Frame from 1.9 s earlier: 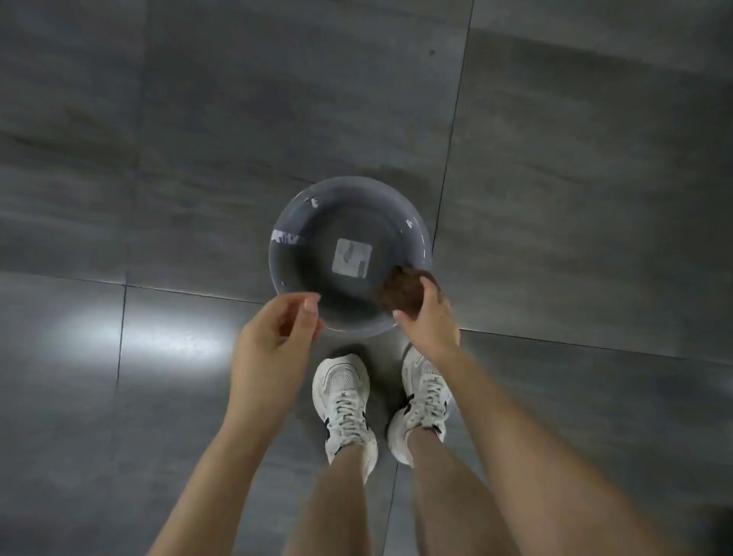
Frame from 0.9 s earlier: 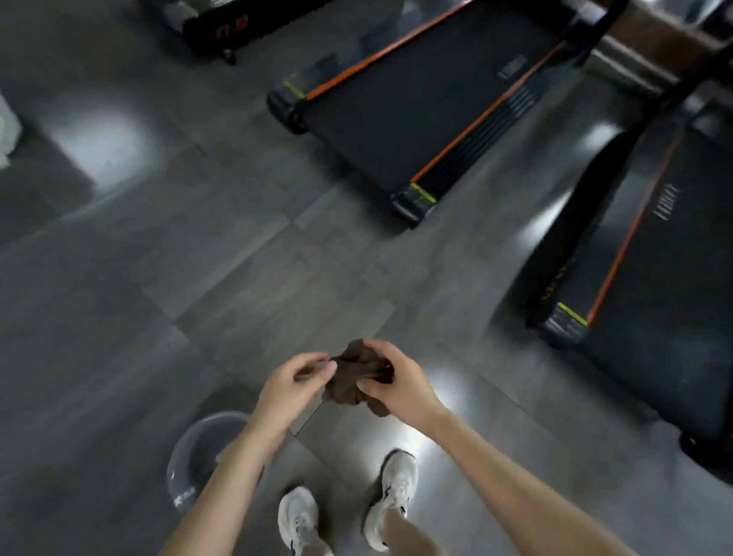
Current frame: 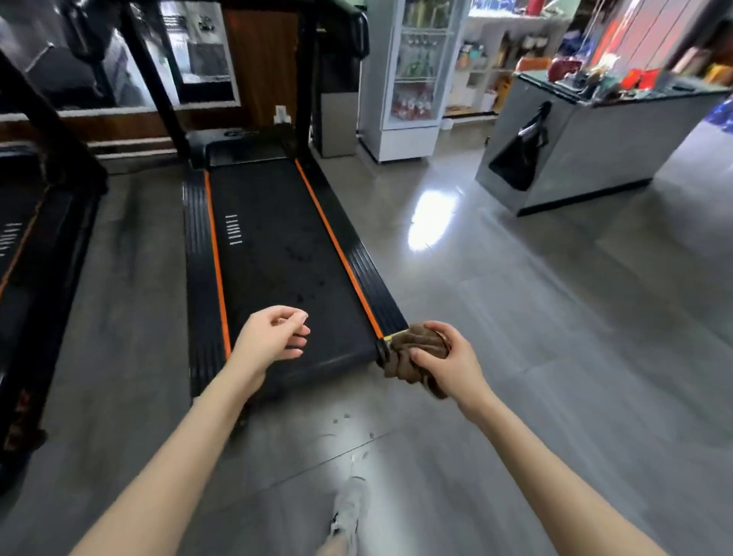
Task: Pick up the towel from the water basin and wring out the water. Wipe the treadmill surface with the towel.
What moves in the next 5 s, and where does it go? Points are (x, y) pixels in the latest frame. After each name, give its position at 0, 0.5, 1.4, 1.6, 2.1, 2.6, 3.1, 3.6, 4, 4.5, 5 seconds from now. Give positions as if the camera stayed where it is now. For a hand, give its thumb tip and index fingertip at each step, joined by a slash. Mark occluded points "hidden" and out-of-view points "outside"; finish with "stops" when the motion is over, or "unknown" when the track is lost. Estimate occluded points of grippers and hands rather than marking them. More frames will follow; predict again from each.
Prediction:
brown towel: (415, 355) (501, 254) (452, 126) (431, 104) (376, 90) (331, 114) (300, 156) (271, 172) (275, 167) (259, 171) (263, 167)
left hand: (302, 312)/(309, 317) (420, 196)/(423, 204) (416, 162)/(419, 163) (404, 143)/(408, 144) (375, 120)/(374, 125) (341, 123)/(339, 129) (316, 164)/(314, 168) (291, 183)/(288, 185) (277, 176)/(272, 179) (269, 174)/(257, 179) (270, 173)/(257, 177)
right hand: (410, 356)/(416, 330) (499, 254)/(499, 241) (452, 126)/(445, 120) (431, 104)/(425, 99) (377, 89)/(367, 87) (332, 114)/(322, 113) (301, 156)/(293, 156) (273, 172)/(265, 169) (277, 169)/(269, 166) (260, 172)/(253, 171) (267, 168)/(260, 165)

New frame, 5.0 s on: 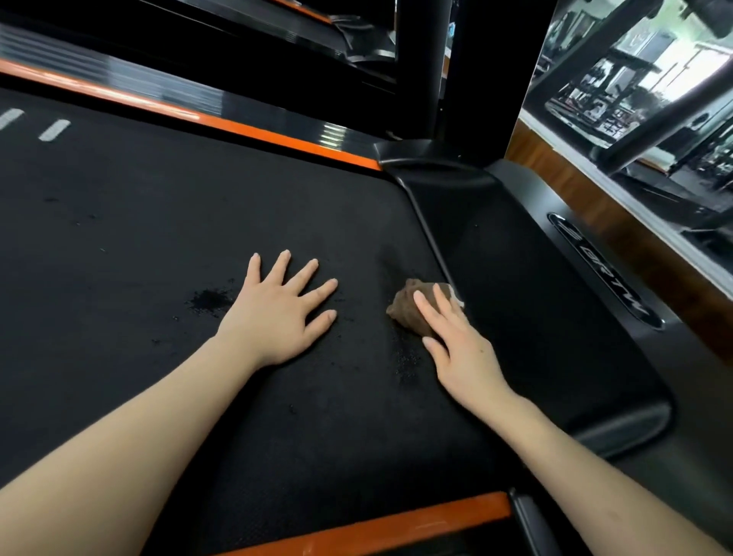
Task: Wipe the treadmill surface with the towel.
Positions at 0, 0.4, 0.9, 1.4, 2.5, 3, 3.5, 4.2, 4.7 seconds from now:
brown towel: (417, 306) (409, 294) (389, 222) (367, 239) (356, 178) (380, 182) (391, 301) (391, 263) (330, 286)
left hand: (337, 310)/(339, 272) (334, 309)/(336, 272) (289, 262)/(290, 236) (284, 277)/(274, 262) (285, 278)/(279, 257) (287, 274)/(282, 256) (288, 270)/(282, 250) (286, 271)/(284, 245) (199, 328)/(193, 298)
right hand: (421, 330)/(415, 284) (398, 308)/(397, 269) (387, 230)/(385, 207) (370, 253)/(360, 220) (361, 181)/(360, 166) (383, 192)/(380, 174) (393, 328)/(384, 281) (395, 277)/(387, 245) (338, 312)/(325, 276)

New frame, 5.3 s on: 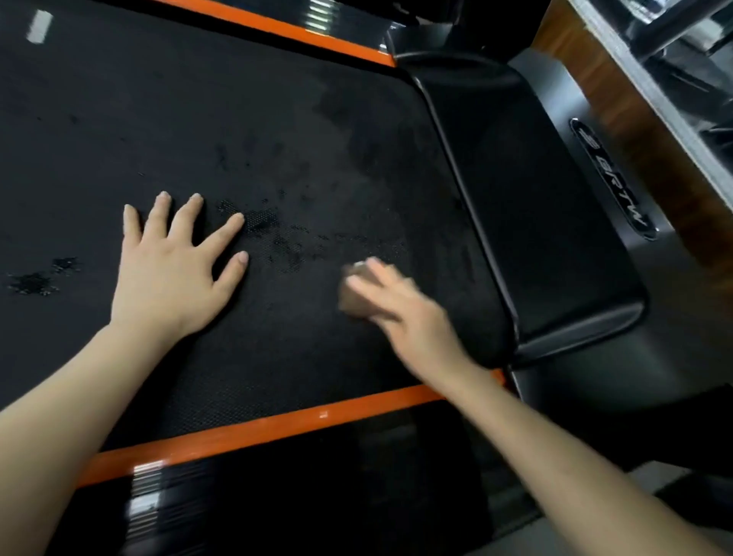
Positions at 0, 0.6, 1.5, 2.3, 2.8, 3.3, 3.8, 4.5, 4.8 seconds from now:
brown towel: (360, 291) (440, 281) (379, 162) (365, 152) (309, 147) (330, 90) (310, 66) (202, 30) (354, 66)
left hand: (243, 250)/(233, 213) (245, 246)/(234, 212) (242, 248)/(234, 219) (208, 160)/(192, 133) (209, 161)/(197, 137) (208, 158)/(195, 135) (210, 163)/(197, 143) stops
right hand: (378, 314)/(360, 272) (447, 298)/(449, 252) (384, 182)/(376, 148) (355, 164)/(360, 138) (320, 165)/(304, 132) (328, 104)/(322, 76) (306, 74)/(306, 52) (207, 40)/(201, 10) (354, 78)/(356, 54)

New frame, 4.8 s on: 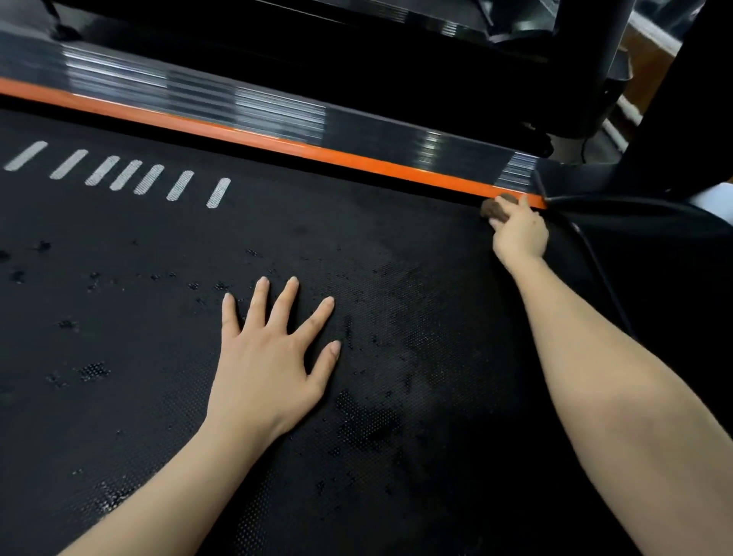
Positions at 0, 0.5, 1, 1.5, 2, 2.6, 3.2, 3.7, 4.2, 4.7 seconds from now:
brown towel: (497, 207) (411, 444) (408, 496) (419, 482) outside outside outside outside outside (304, 460)
left hand: (334, 338)/(325, 303) (334, 340)/(327, 299) (320, 331)/(319, 292) (99, 529)/(142, 410) (99, 522)/(143, 409) (104, 518)/(143, 416) (112, 511)/(144, 413) (111, 509)/(143, 411) (102, 514)/(142, 413) (101, 515)/(142, 416)
right hand: (496, 219)/(500, 195) (424, 465)/(391, 428) (430, 532)/(397, 485) (436, 516)/(407, 464) outside outside outside outside outside (286, 488)/(285, 441)

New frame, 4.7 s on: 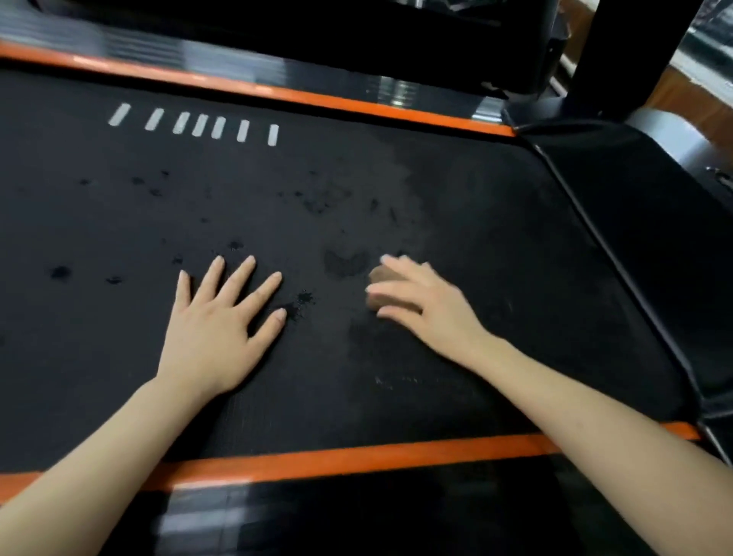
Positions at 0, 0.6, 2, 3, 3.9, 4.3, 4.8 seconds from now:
brown towel: (388, 288) (421, 201) (367, 179) (362, 147) (344, 127) (319, 176) (360, 221)
left hand: (282, 311)/(276, 276) (317, 249)/(312, 227) (316, 245)/(314, 225) (288, 217)/(269, 204) (287, 217)/(268, 206) (290, 213)/(271, 196) (237, 236)/(242, 208)
right hand: (380, 304)/(372, 282) (413, 208)/(409, 189) (363, 190)/(353, 168) (357, 158)/(351, 139) (346, 131)/(345, 119) (313, 190)/(309, 159) (364, 240)/(350, 208)

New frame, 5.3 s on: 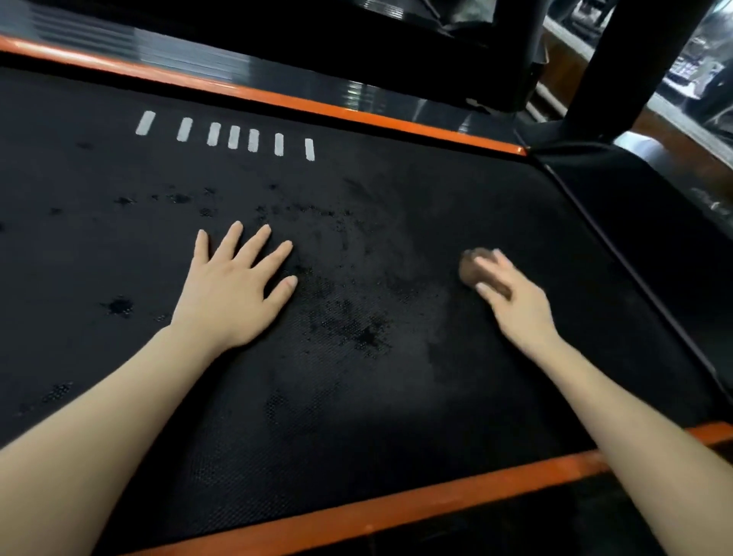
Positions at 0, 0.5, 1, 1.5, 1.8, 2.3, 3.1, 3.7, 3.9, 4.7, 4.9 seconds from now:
brown towel: (479, 269) (459, 305) (497, 376) (477, 403) (359, 389) (352, 199) (349, 161) (337, 125) (292, 117) (306, 204) (313, 253)
left hand: (295, 277)/(288, 236) (292, 276)/(286, 238) (290, 273)/(284, 239) (290, 274)/(284, 240) (290, 271)/(283, 241) (252, 217)/(245, 189) (265, 208)/(263, 185) stops
right hand: (472, 287)/(469, 257) (455, 323)/(452, 285) (501, 400)/(486, 357) (484, 429)/(459, 386) (369, 413)/(337, 373) (352, 209)/(344, 184) (348, 170)/(346, 149) (328, 128)/(334, 116) (298, 123)/(297, 104) (309, 222)/(295, 192) (318, 264)/(302, 234)

